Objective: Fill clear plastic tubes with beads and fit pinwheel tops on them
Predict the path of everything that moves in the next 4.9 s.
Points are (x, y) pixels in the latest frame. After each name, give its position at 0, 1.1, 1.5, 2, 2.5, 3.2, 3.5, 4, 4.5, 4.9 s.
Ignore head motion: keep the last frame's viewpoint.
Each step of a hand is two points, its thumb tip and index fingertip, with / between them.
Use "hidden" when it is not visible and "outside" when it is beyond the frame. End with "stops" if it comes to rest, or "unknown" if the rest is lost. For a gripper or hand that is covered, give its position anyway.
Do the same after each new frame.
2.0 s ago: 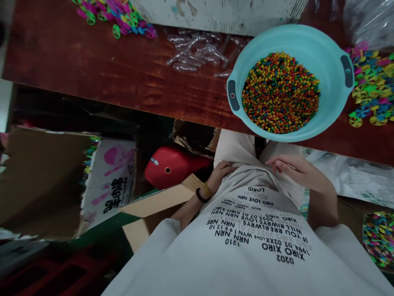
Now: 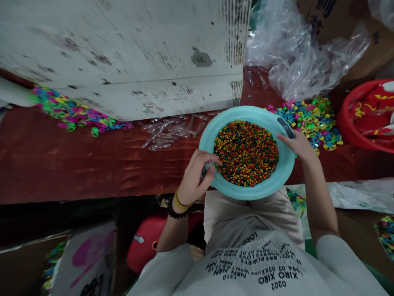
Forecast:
teal basin of colorful beads: (247, 152) (259, 136) (260, 136) (262, 135) (262, 136) (264, 138) (266, 139) (238, 149) (237, 153) (245, 155)
clear plastic tube: (209, 167) hidden hidden hidden hidden (259, 128) (243, 135) hidden hidden hidden
left hand: (212, 166)/(220, 158) (243, 163)/(243, 168) (256, 163)/(259, 165) (266, 158)/(264, 160) (273, 142)/(269, 147) (263, 120)/(258, 121) (248, 133)/(246, 125) (228, 132)/(235, 136) (258, 157)/(257, 162) (270, 143)/(268, 146)
right hand: (276, 135)/(285, 137) (299, 144)/(299, 149) (300, 143)/(299, 149) (301, 145)/(298, 149) (299, 149)/(297, 150) (301, 151)/(301, 153) (300, 152)/(301, 153) (288, 148)/(284, 146) (286, 152)/(283, 149) (288, 157)/(286, 152)

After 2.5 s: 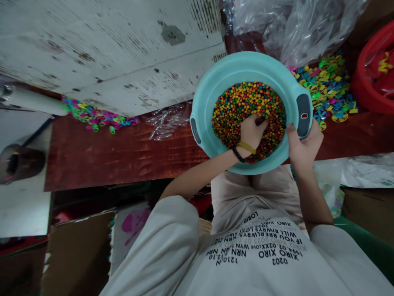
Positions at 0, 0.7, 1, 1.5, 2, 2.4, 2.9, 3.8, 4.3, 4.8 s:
teal basin of colorful beads: (251, 113) (254, 115) (257, 117) (226, 130) (226, 135) (233, 135) (242, 132) stops
clear plastic tube: hidden (247, 105) (229, 115) hidden hidden hidden (244, 124) (247, 118) (246, 112) (251, 123)
left hand: (266, 120)/(261, 125) (247, 95)/(246, 98) (233, 112)/(232, 104) (218, 114)/(227, 119) (253, 137)/(253, 143) (263, 121)/(261, 125) (241, 118)/(245, 114) (250, 112)/(252, 110) (242, 100)/(245, 95) (252, 115)/(252, 105)
right hand: (289, 122)/(290, 124) (293, 125)/(296, 128) (293, 127)/(296, 127) (280, 124)/(276, 122) (279, 128)/(276, 126) (279, 132)/(279, 128) (282, 131)/(281, 131) (276, 126)/(285, 121) (239, 129)/(247, 134) (241, 136)/(247, 140)

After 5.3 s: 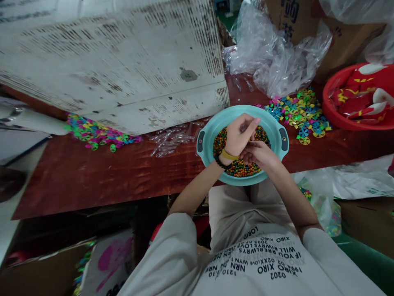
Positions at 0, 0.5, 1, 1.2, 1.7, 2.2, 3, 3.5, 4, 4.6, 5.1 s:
clear plastic tube: (249, 140) (241, 142) (235, 141) (232, 143) (235, 142) (233, 137) (228, 134) (234, 144) (244, 132) (237, 129) hidden
left hand: (259, 117)/(253, 131) (230, 102)/(231, 133) (224, 102)/(220, 124) (222, 101)/(217, 123) (223, 106)/(215, 123) (218, 97)/(213, 119) (223, 111)/(220, 121) (238, 142)/(240, 142) (245, 126)/(246, 122) (240, 133)/(243, 129) (253, 159)/(254, 162)
right hand: (236, 149)/(243, 152) (235, 147)/(241, 153) (232, 151)/(234, 156) (234, 153)/(232, 161) (236, 149)/(240, 162) (243, 146)/(247, 158) (303, 140)/(305, 135) (320, 137)/(310, 131) (258, 148)/(260, 144) (261, 139)/(267, 132) (272, 129)/(278, 134)

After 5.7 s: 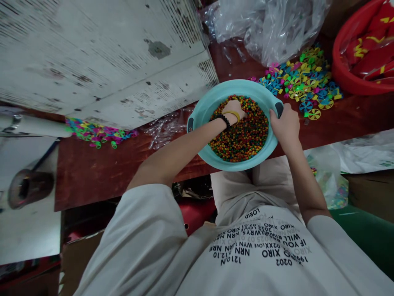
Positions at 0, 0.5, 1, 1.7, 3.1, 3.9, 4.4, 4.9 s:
teal basin of colorful beads: (235, 126) (235, 126) (236, 125) (233, 126) (200, 132) stops
clear plastic tube: hidden hidden (245, 131) (223, 121) (223, 114) (223, 106) (218, 101) (210, 95)
blue and yellow pinwheel top: hidden hidden hidden hidden (260, 61) (224, 91) (208, 86) (185, 79)
left hand: (249, 115)/(242, 110) (251, 124)/(249, 132) (249, 140)/(248, 136) (221, 117)/(219, 111) (222, 108)/(224, 100) unknown
right hand: (266, 106)/(276, 111) (267, 107)/(276, 111) (268, 108)/(275, 112) (270, 112)/(277, 114) (259, 74)/(258, 71) (218, 99)/(224, 100) unknown

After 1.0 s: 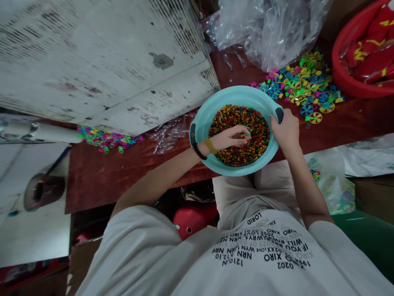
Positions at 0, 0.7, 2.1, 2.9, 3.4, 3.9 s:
teal basin of colorful beads: (236, 131) (234, 133) (198, 146) stops
clear plastic tube: (246, 136) (224, 127) (223, 121) (224, 112) (218, 109) (210, 104)
blue and yellow pinwheel top: hidden hidden (259, 69) (225, 98) (209, 95) (187, 90)
left hand: (249, 145)/(249, 141) (222, 124)/(221, 117) (222, 117)/(225, 108) unknown
right hand: (268, 113)/(276, 116) (271, 117)/(277, 119) (258, 82)/(258, 78) (219, 106)/(225, 107) unknown

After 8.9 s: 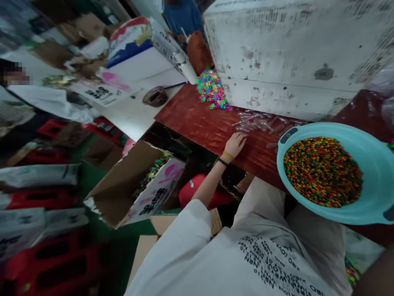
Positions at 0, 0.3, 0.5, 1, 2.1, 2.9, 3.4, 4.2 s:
teal basin of colorful beads: hidden (336, 171) (331, 167) (327, 166) (335, 164) (337, 164) stops
left hand: (242, 139)/(246, 137) (246, 133)/(248, 132) (265, 138)/(271, 133) (316, 137)/(310, 141) unknown

